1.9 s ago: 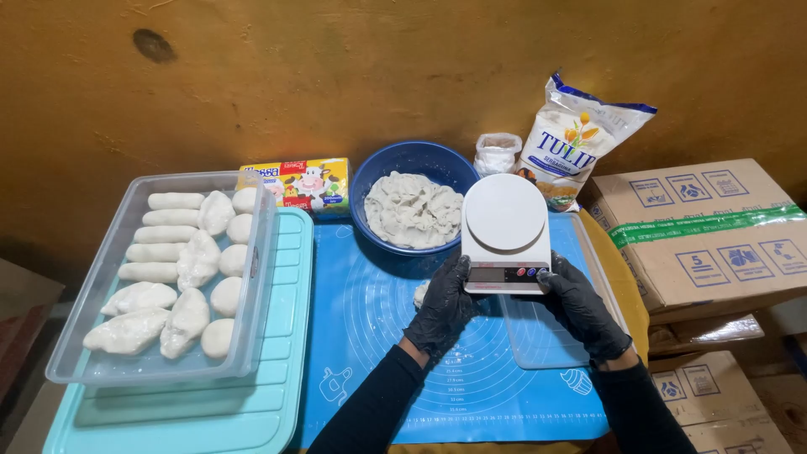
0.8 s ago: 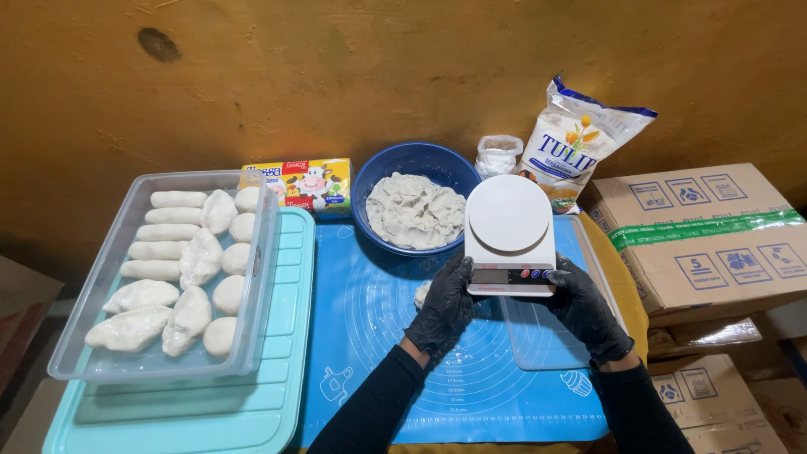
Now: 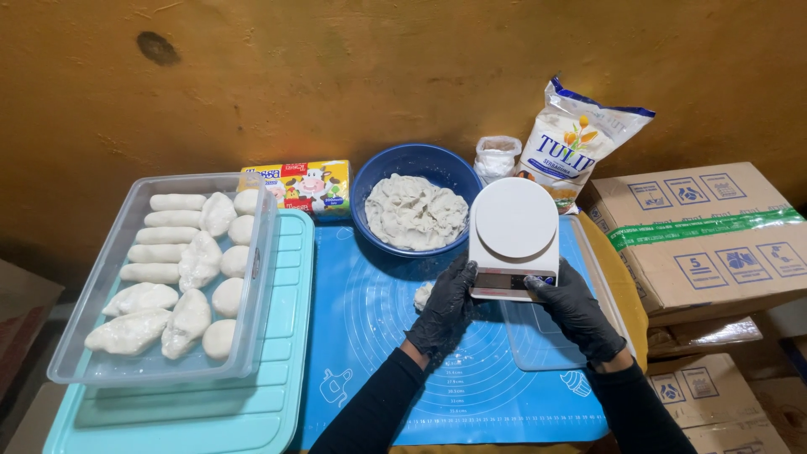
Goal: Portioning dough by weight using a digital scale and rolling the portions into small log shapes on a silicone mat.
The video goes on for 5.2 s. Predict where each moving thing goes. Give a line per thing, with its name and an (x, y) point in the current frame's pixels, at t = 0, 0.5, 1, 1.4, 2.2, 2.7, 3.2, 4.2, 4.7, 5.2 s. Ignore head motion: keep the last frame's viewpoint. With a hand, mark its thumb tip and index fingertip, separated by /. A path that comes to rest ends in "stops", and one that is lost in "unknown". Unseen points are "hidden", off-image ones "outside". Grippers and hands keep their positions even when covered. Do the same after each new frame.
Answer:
white digital kitchen scale: (514, 240) (512, 238) (512, 241) (510, 235) (509, 235) (511, 235) (514, 237) (561, 242) (556, 255) (555, 266)
small white dough portion: (422, 296) (422, 296) (422, 296) (422, 296) (422, 296) (422, 296) (422, 296) hidden hidden (440, 290)
left hand: (482, 252)/(482, 240) (478, 249)/(480, 239) (478, 242)/(481, 235) (475, 242)/(476, 233) (473, 243)/(472, 232) (486, 245)/(483, 234) (482, 244)/(485, 230) (483, 285)/(460, 283) (433, 301)/(434, 280) (451, 284)/(450, 269)
right hand: (519, 268)/(530, 247) (517, 268)/(528, 243) (529, 270)/(529, 243) (540, 270)/(536, 244) (532, 267)/(535, 241) (531, 268)/(536, 246) (528, 264)/(535, 245) (567, 240)/(590, 244) (596, 254)/(603, 254) (583, 258)/(583, 243)

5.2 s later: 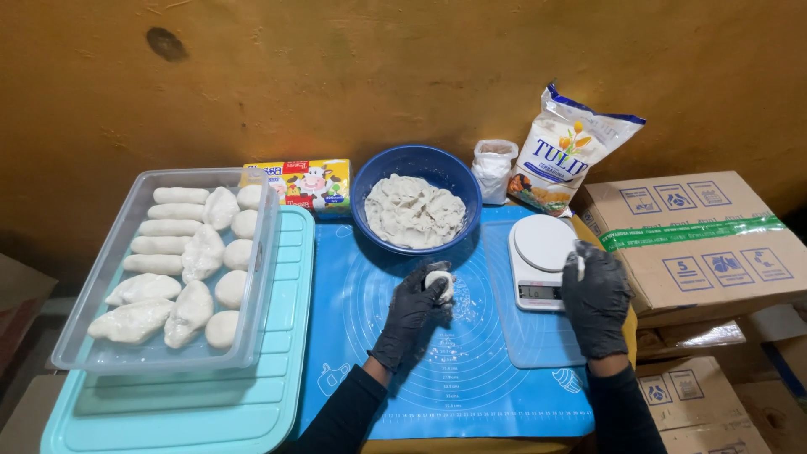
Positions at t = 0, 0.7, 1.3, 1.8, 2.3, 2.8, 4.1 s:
small white dough portion: (439, 285) (514, 247) hidden hidden (458, 238) (438, 245) (468, 297)
left hand: (450, 279)/(449, 265) (433, 275)/(439, 266) (411, 256)/(409, 235) (411, 259)/(411, 235) (412, 255)/(405, 234) (411, 272)/(417, 242) (407, 271)/(436, 249)
right hand: (577, 256)/(577, 242) (516, 228)/(506, 253) (397, 207)/(410, 189) (398, 205)/(401, 190) (447, 220)/(446, 209) (475, 239)/(458, 215) (469, 290)/(468, 302)

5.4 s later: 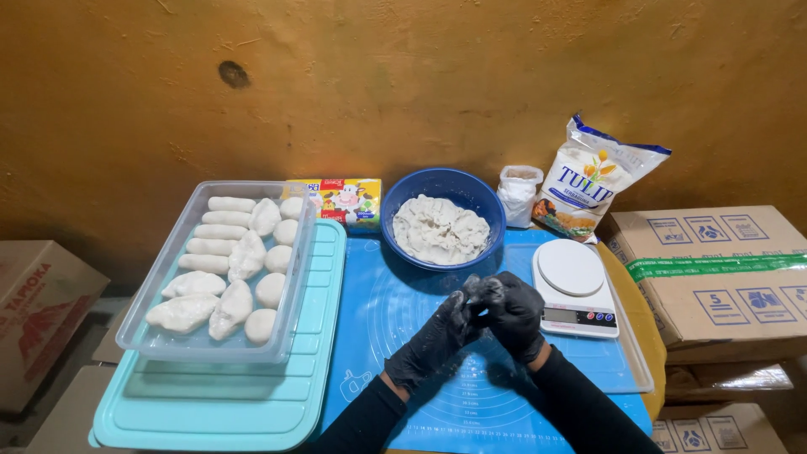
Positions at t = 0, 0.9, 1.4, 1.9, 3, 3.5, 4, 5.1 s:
small white dough portion: (484, 303) (414, 303) (467, 308) (500, 300) (450, 326) (483, 360) (503, 365) (510, 364)
left hand: (461, 292)/(487, 278) (407, 265)/(418, 292) (431, 280)/(469, 273) (442, 278)/(469, 271) (452, 288)/(467, 299) (496, 317)/(504, 336) (516, 325)/(529, 329) (528, 324)/(500, 347)
right hand: (494, 289)/(484, 293) (460, 319)/(450, 281) (460, 303)/(460, 277) (511, 281)/(486, 294) (471, 283)/(463, 261) (633, 276)/(635, 292) (619, 299)/(625, 311) (559, 284)/(598, 258)

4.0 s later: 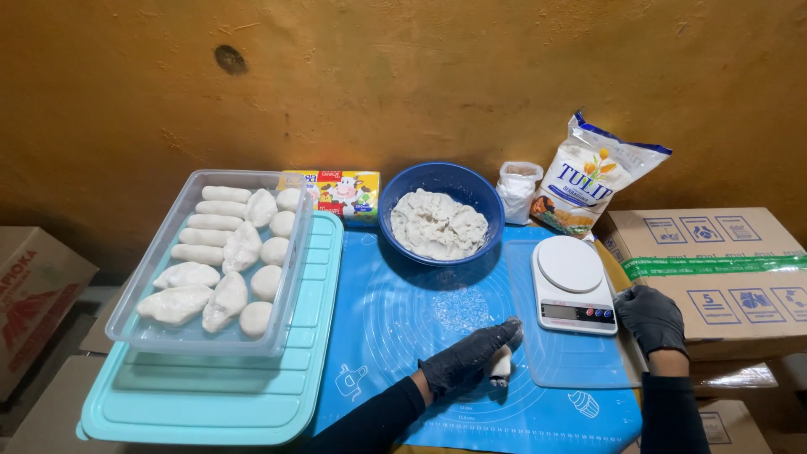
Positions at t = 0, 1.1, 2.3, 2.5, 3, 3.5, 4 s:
small white dough portion: (502, 362) (509, 362) (508, 357) (510, 357) (497, 336) (485, 320) hidden
left hand: (516, 323)/(528, 326) (528, 322)/(499, 344) (507, 347)/(522, 320) (508, 344)/(522, 320) (499, 303)/(506, 307) (481, 286)/(500, 285) (439, 251)/(478, 249)
right hand: (617, 298)/(622, 310) (559, 282)/(598, 257) (575, 286)/(605, 306) (596, 288)/(614, 313) (582, 312)/(573, 308) (593, 320)/(591, 327) (444, 305)/(444, 269)

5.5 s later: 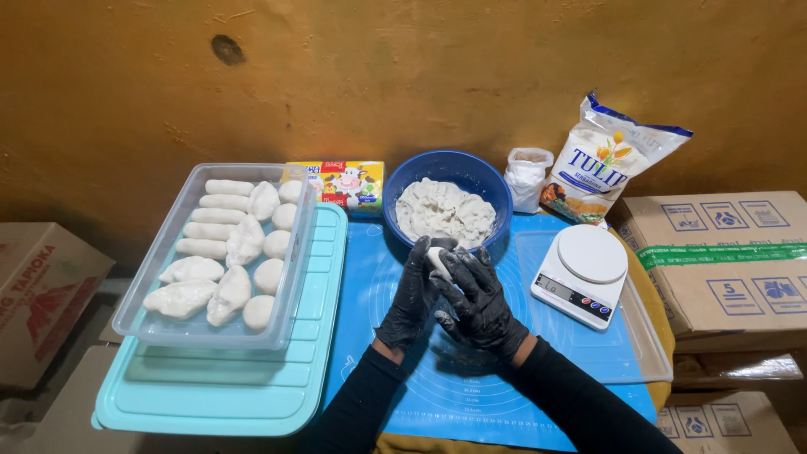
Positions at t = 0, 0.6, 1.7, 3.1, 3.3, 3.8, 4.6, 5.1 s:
small white dough portion: (439, 261) (495, 293) (421, 253) (404, 247) stops
left hand: (430, 234)/(453, 240) (451, 245)/(472, 247) (409, 237)/(424, 236) (414, 233)/(409, 228) stops
right hand: (434, 315)/(428, 280) (492, 287)/(478, 290) (603, 309)/(594, 296) (609, 324)/(588, 300) stops

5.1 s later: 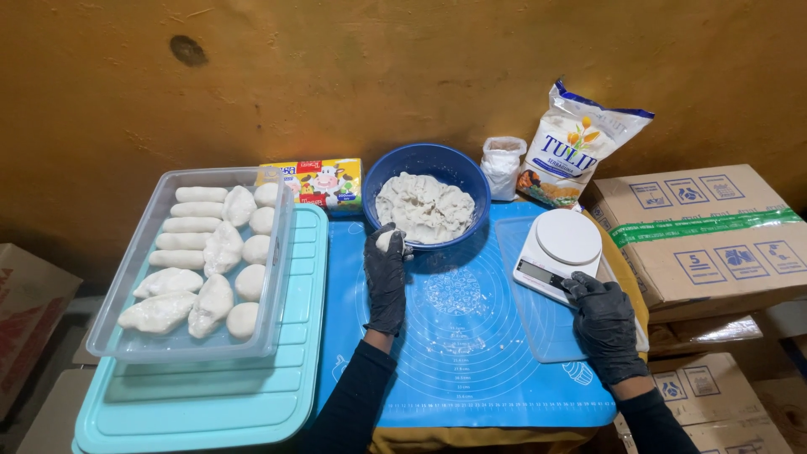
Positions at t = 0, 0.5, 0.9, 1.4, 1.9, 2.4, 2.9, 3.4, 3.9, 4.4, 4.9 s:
small white dough portion: (386, 241) (386, 241) (387, 242) (425, 242) (427, 242) (430, 241) (435, 240) (439, 241) (439, 244) (442, 247) (432, 244)
left hand: (394, 228)/(390, 224) (395, 227)/(391, 223) (395, 227)/(392, 223) (414, 239)/(415, 218) (446, 244)/(457, 235) (438, 237)/(436, 220) (437, 238)/(428, 219) (440, 237)/(431, 223) (432, 245)/(423, 229) (448, 254)/(432, 226) (435, 245)/(430, 226)
right hand: (587, 301)/(567, 282) (587, 300)/(567, 281) (585, 308)/(569, 283) (526, 239)/(509, 227) (447, 251)/(449, 248) (438, 272)/(430, 215) (440, 251)/(441, 214) (444, 243)/(443, 224) (446, 243)/(450, 216) (443, 238)/(443, 216) (438, 249)/(438, 219)

